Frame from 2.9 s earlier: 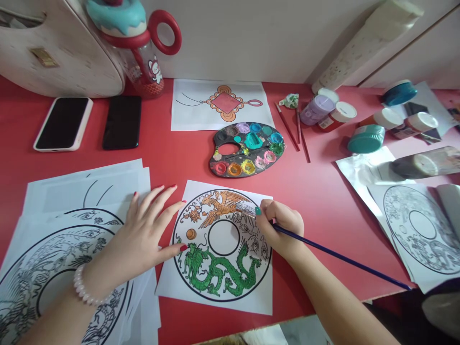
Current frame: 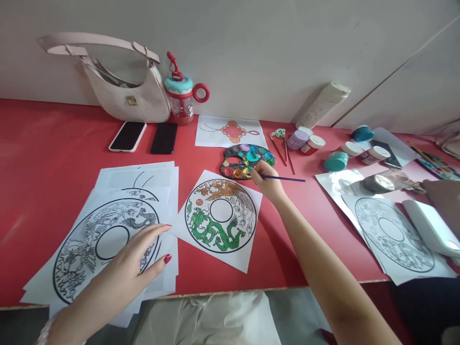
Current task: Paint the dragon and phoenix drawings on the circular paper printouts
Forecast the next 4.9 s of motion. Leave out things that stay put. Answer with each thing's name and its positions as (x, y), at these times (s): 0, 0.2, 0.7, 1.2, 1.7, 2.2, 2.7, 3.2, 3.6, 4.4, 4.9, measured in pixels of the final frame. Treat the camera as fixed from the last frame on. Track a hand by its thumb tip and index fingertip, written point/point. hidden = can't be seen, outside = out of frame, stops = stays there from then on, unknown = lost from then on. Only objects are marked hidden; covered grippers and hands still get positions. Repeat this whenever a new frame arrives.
blue-handled paintbrush: (277, 177) (275, 175) (277, 194) (280, 218) (283, 249) (284, 221) (283, 220) (285, 219) (282, 220) stops
partly painted dragon and phoenix printout: (221, 211) (221, 211) (221, 211) (221, 225) (210, 230) (212, 231) (208, 220) stops
left hand: (162, 255)/(166, 227) (168, 272)/(190, 262) (183, 264)/(211, 252) (191, 305)/(198, 268) (233, 322)/(255, 305) (240, 308)/(259, 291) (197, 270)/(210, 235) (192, 240)/(206, 199) (198, 211)/(203, 187) stops

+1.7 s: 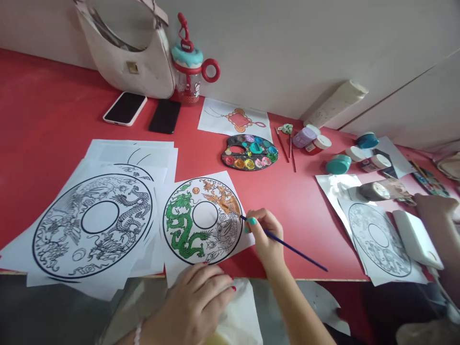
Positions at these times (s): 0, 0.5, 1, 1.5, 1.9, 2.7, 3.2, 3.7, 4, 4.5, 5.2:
blue-handled paintbrush: (279, 241) (283, 214) (281, 212) (283, 212) (280, 213) (280, 212) (279, 212) (280, 211) (281, 210) (282, 221) (284, 219)
partly painted dragon and phoenix printout: (205, 216) (206, 217) (203, 205) stops
left hand: (219, 304)/(243, 290) (227, 292)/(247, 278) (188, 253)/(205, 219) (185, 224)/(205, 184) (195, 195)/(202, 172) stops
right hand: (251, 215)/(252, 226) (260, 198)/(254, 215) (250, 197)/(256, 211) (255, 195)/(258, 210) (246, 198)/(252, 209) (246, 199)/(256, 213) (246, 198)/(257, 214) (247, 198)/(258, 213) (247, 198)/(258, 213) (244, 202)/(252, 217) (245, 201)/(252, 220)

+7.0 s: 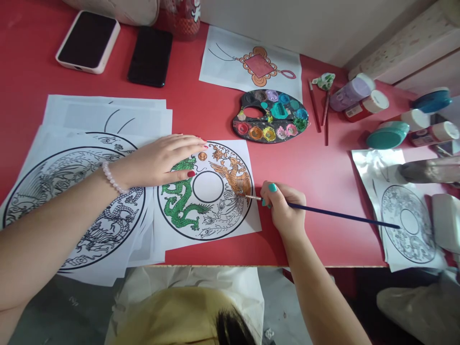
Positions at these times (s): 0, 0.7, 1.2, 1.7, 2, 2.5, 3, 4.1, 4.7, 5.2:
blue-handled paintbrush: (321, 212) (323, 211) (324, 210) (323, 211) (323, 212) (324, 211) (325, 211) (319, 210) (316, 208) (313, 224)
right hand: (270, 183)/(269, 208) (271, 182)/(270, 208) (270, 183)/(269, 208) (271, 183)/(269, 207) (270, 183)/(270, 208) (273, 182)/(270, 205) (272, 182)/(271, 206) (273, 181)/(270, 206) (272, 181)/(270, 205) (278, 194)/(274, 206)

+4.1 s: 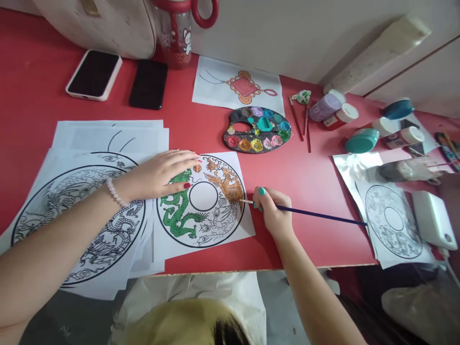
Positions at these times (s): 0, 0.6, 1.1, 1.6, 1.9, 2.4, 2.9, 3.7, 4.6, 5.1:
blue-handled paintbrush: (302, 212) (299, 210) (299, 225) (293, 223) (292, 223) (292, 224) (291, 222) (292, 224) (294, 241) (294, 244)
right hand: (260, 188)/(261, 211) (260, 188)/(261, 210) (265, 199)/(264, 211) (260, 202)/(269, 220) (259, 202)/(270, 220) (262, 201)/(268, 217) (261, 200)/(268, 217) (263, 200)/(270, 218) (260, 215)/(267, 230) (260, 215)/(269, 231)

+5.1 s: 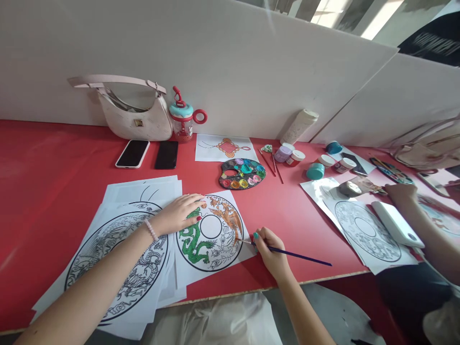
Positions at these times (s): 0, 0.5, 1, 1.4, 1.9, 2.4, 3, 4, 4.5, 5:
blue-handled paintbrush: (284, 252) (282, 249) (280, 250) (284, 248) (278, 251) (281, 250) (285, 249) (284, 247) (268, 199) (262, 200)
partly painted dragon and phoenix printout: (211, 227) (211, 227) (211, 227) (211, 227) (211, 227) (211, 227) (211, 227) (206, 223) (190, 205) (190, 201)
right hand: (255, 233)/(265, 247) (253, 233)/(265, 247) (252, 238)/(263, 251) (254, 229)/(264, 244) (251, 238)/(263, 250) (253, 236)/(265, 249) (256, 229)/(266, 244) (256, 232)/(265, 247) (251, 183)/(250, 193) (246, 184)/(245, 194)

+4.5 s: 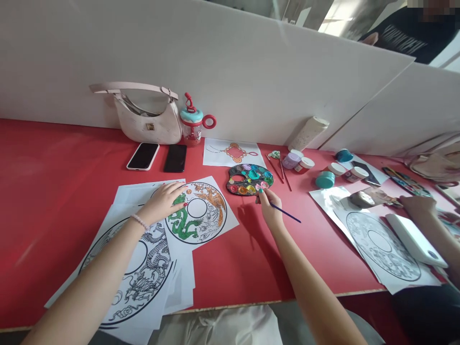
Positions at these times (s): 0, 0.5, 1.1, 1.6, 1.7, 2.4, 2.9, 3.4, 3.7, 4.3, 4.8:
blue-handled paintbrush: (277, 207) (270, 207) (252, 215) (253, 216) (254, 215) (256, 216) (255, 223) (255, 225) (255, 225) (256, 222) (265, 224)
left hand: (186, 202)/(189, 188) (186, 198)/(190, 188) (186, 199)/(190, 188) (184, 199)/(189, 188) (184, 199)/(190, 188) (186, 199)/(190, 189) (187, 199)/(191, 190) (187, 199)/(191, 189) (187, 199)/(190, 190) (199, 207)/(204, 193) (215, 226)/(210, 194)
right hand: (259, 189)/(258, 200) (254, 190)/(253, 200) (236, 203)/(242, 212) (236, 203)/(242, 213) (237, 202)/(242, 213) (236, 203)/(235, 210) (228, 212)/(234, 220) (226, 213)/(231, 219) (227, 213)/(231, 220) (240, 214)/(237, 221) (235, 211)/(241, 221)

